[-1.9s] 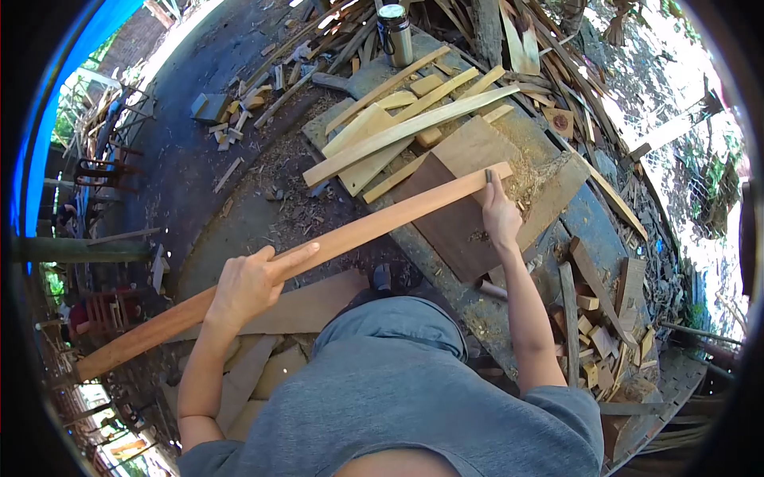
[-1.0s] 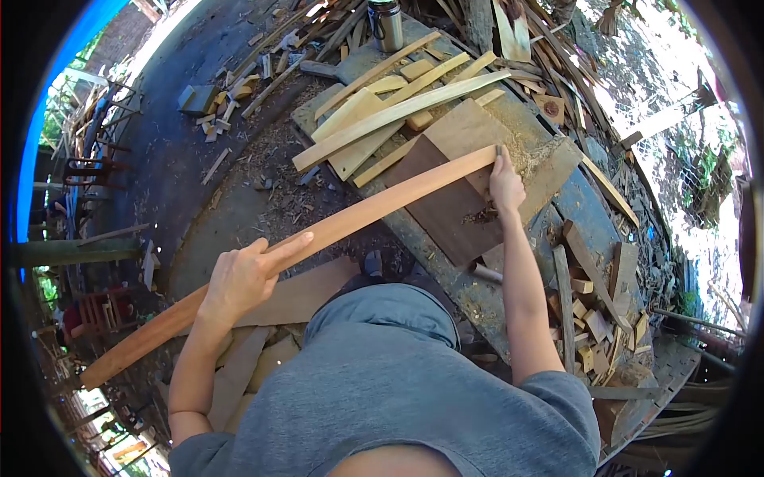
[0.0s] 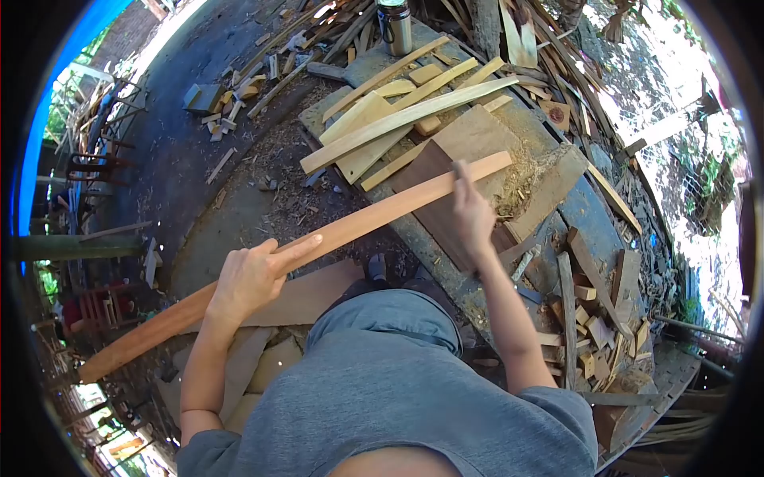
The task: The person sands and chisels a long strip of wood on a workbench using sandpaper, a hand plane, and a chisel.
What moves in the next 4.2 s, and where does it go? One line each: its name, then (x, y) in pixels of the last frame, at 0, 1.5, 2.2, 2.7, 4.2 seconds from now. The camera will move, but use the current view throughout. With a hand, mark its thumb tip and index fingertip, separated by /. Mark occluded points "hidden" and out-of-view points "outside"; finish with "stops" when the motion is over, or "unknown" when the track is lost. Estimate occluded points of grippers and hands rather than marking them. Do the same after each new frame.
long reddish wood strip: (322, 240) (322, 241) (325, 238) (318, 240) (156, 188)
folded gray sandpaper: (457, 169) (505, 152) (489, 164) (499, 160) (427, 232)
left hand: (280, 267)/(319, 233) (280, 269)/(320, 236) (283, 268)/(318, 235) (281, 267)/(317, 235) (80, 243)/(97, 224)
right hand: (459, 182)/(462, 162) (506, 157)/(507, 148) (488, 174)/(491, 163) (496, 166)/(500, 156) (429, 240)/(428, 237)

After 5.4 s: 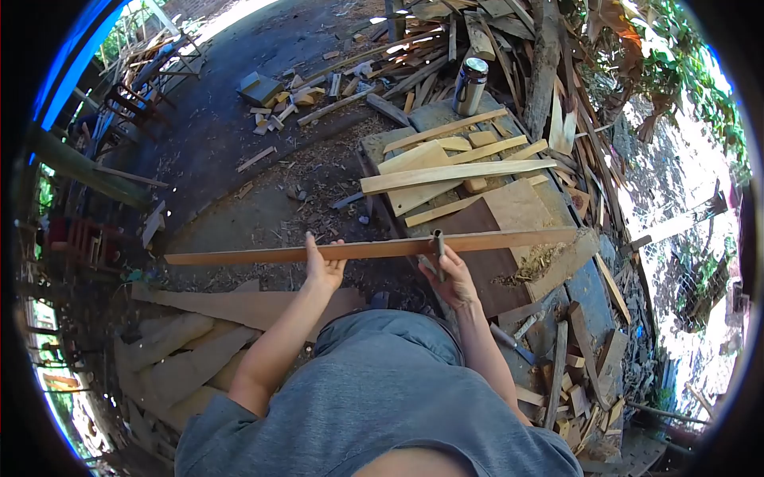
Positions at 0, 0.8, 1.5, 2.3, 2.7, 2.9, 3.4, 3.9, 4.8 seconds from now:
long reddish wood strip: (364, 249) (376, 248) (367, 250) (383, 255) (383, 254) (384, 252) (386, 258) (411, 261) (375, 262)
folded gray sandpaper: (438, 244) (505, 220) (440, 232) (459, 217) (476, 218) (434, 234) (496, 214) (494, 222) (447, 232)
left hand: (306, 231)/(329, 243) (315, 278)/(304, 259) (337, 273)/(360, 245) (355, 279)/(378, 254) (356, 278)/(379, 252) (357, 277)/(381, 250) (377, 275)/(365, 253) (412, 283)/(406, 277) (336, 285)/(353, 254)
right hand: (441, 257)/(433, 242) (510, 221)/(503, 213) (439, 245)/(443, 224) (455, 229)/(460, 215) (472, 229)/(477, 216) (436, 249)/(437, 227) (491, 218)/(498, 206) (489, 231)/(501, 214) (451, 246)/(451, 226)

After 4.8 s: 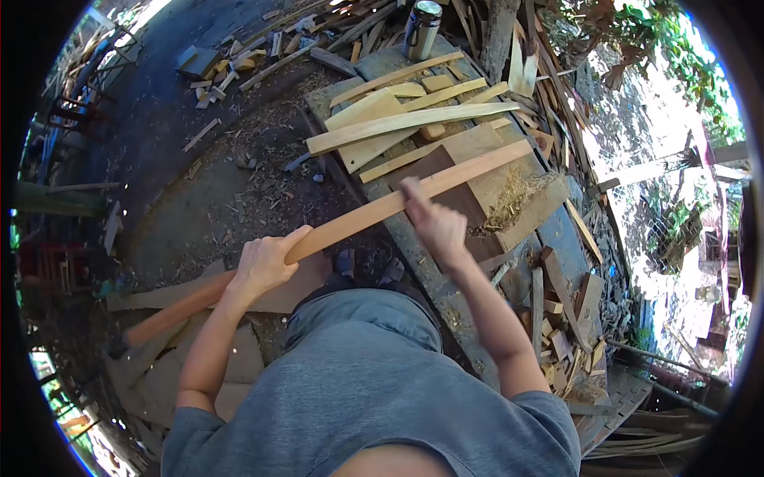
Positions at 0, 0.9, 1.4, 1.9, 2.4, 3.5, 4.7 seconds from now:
folded gray sandpaper: (407, 188) (446, 171) (440, 172) (463, 164) (497, 157) (465, 166) (500, 160)
left hand: (294, 263)/(307, 226) (312, 250)/(321, 214) (295, 264)/(304, 229) (296, 263)/(308, 227) (296, 255)/(310, 219) (323, 251)/(359, 221) (322, 249)/(363, 220)
right hand: (413, 203)/(410, 181) (447, 185)/(448, 167) (442, 186)/(441, 167) (465, 174)/(465, 158) (489, 162)/(490, 149) (470, 173)/(467, 159) (499, 168)/(498, 157)

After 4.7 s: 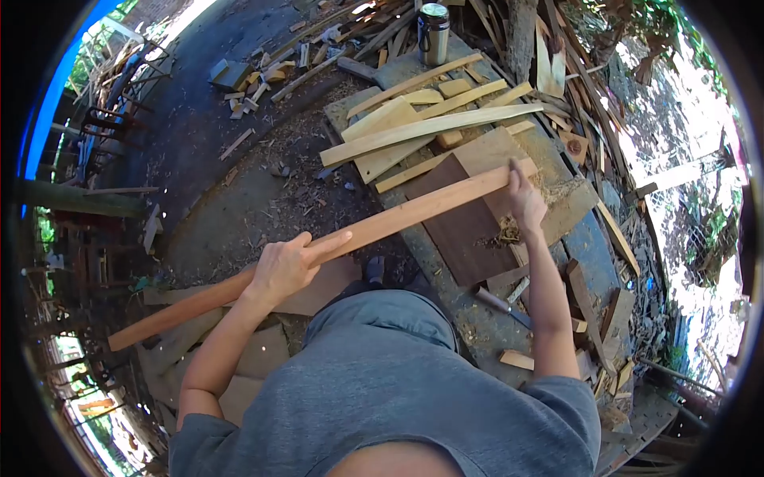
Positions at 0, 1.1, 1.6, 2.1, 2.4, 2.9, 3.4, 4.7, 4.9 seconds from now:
folded gray sandpaper: (513, 167) (491, 173) (507, 166) (531, 160) (523, 149) (518, 159) (478, 169) (506, 182) (452, 199)
left hand: (316, 259)/(350, 234) (318, 272)/(350, 242) (319, 275)/(351, 246) (321, 281)/(345, 248) (318, 289)/(335, 253) (314, 269)/(333, 236) (323, 262)/(343, 230) (349, 254)/(350, 219) (345, 255)/(346, 221)
right hand: (512, 175)/(513, 163) (499, 179)/(502, 164) (506, 173)/(509, 162) (531, 159)/(534, 150) (524, 157)/(529, 143) (512, 165)/(520, 155) (473, 181)/(480, 161) (502, 191)/(512, 176) (455, 215)/(457, 192)

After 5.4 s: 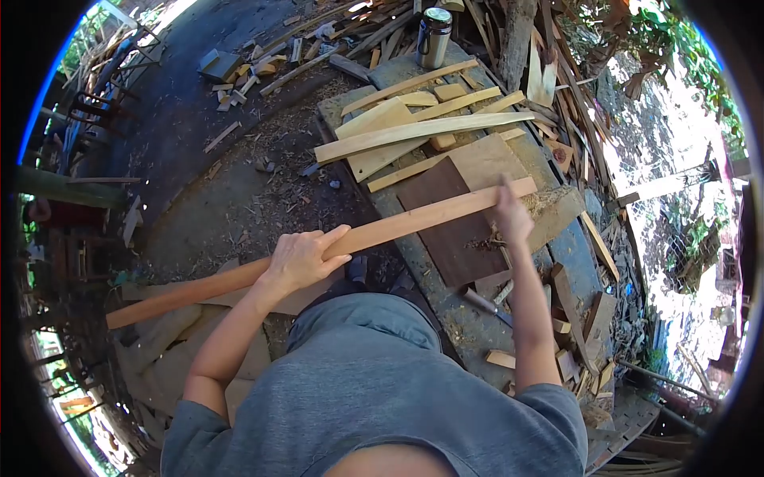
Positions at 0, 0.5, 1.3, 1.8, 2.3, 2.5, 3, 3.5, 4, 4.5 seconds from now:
long reddish wood strip: (332, 244) (336, 250) (353, 252) (380, 250) (383, 222) (378, 226) (357, 239) (362, 227) (358, 227) (365, 222)
folded gray sandpaper: (503, 182) (531, 188) (467, 191) (444, 213) (461, 177) (467, 177) (485, 168) (457, 176) (423, 182) (430, 181)
left hand: (347, 259)/(346, 227) (346, 265)/(344, 233) (359, 254)/(362, 248) (398, 247)/(404, 249) (417, 221)/(430, 204) (414, 230)/(421, 202) (312, 270)/(316, 257) (317, 255)/(322, 241) stops
right hand: (501, 189)/(506, 175) (527, 191)/(534, 180) (468, 205)/(474, 182) (436, 232)/(451, 204) (448, 186)/(469, 172) (456, 179)/(477, 171) (477, 176)/(495, 162) (452, 188)/(466, 170) (421, 198)/(433, 174) (430, 197)/(441, 172)

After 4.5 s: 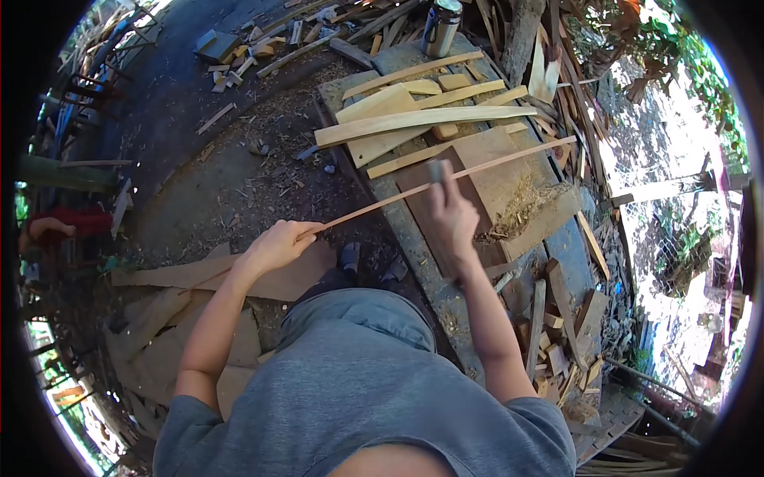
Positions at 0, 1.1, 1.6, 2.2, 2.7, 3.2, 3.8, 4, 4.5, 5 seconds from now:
long reddish wood strip: (368, 210) (387, 208) (375, 212) (366, 207) (382, 193) (399, 204) (407, 204) (402, 207) (381, 200) (361, 209)
folded gray sandpaper: (436, 171) (478, 150) (440, 166) (418, 177) (432, 165) (466, 172) (434, 181) (440, 173) (435, 173) (375, 196)
left hand: (312, 242)/(320, 229) (330, 239)/(339, 242) (331, 231)/(350, 241) (326, 222)/(346, 226) (323, 223)/(346, 211) (324, 260)/(333, 243) (326, 257)/(333, 251) (314, 260)/(319, 257) (294, 240)/(295, 243) (335, 239)/(323, 217)
right hand: (435, 186)/(447, 162) (473, 159)/(488, 144) (435, 181)/(450, 158) (410, 198)/(427, 171) (419, 183)/(436, 161) (462, 180)/(476, 166) (428, 198)/(446, 176) (434, 190)/(450, 168) (427, 180)/(442, 165) (374, 217)/(387, 187)

